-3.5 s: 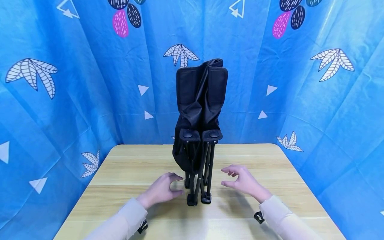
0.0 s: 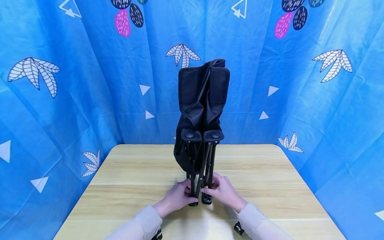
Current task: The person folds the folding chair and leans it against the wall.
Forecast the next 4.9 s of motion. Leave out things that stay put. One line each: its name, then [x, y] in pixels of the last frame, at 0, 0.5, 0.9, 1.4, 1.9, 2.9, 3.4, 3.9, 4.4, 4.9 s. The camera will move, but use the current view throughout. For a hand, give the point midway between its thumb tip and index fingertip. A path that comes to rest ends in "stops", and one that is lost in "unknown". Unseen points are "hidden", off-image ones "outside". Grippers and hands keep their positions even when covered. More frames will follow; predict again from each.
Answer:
black folding chair: [201, 130] [202, 129] [203, 128] [204, 124] [204, 122] [203, 117] [203, 114] [202, 112] [202, 110] [202, 108]
left hand: [194, 196] [196, 194] [196, 191] [197, 186] [198, 182] [197, 175] [197, 172] [196, 168] [196, 165] [196, 162]
right hand: [201, 187] [201, 186] [202, 183] [203, 178] [203, 175] [203, 169] [203, 166] [202, 162] [202, 159] [202, 156]

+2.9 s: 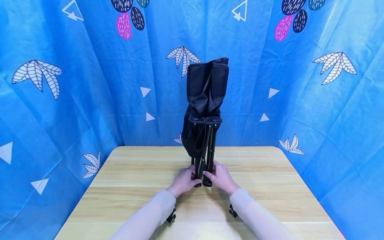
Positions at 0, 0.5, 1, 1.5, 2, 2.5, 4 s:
black folding chair: [204, 119] [204, 116] [203, 114] [203, 112] [202, 110] [202, 109] hidden
left hand: [197, 178] [197, 174] [197, 170] [197, 167] [196, 164] [196, 163] unknown
right hand: [204, 171] [203, 168] [203, 164] [203, 161] [203, 158] [202, 157] unknown

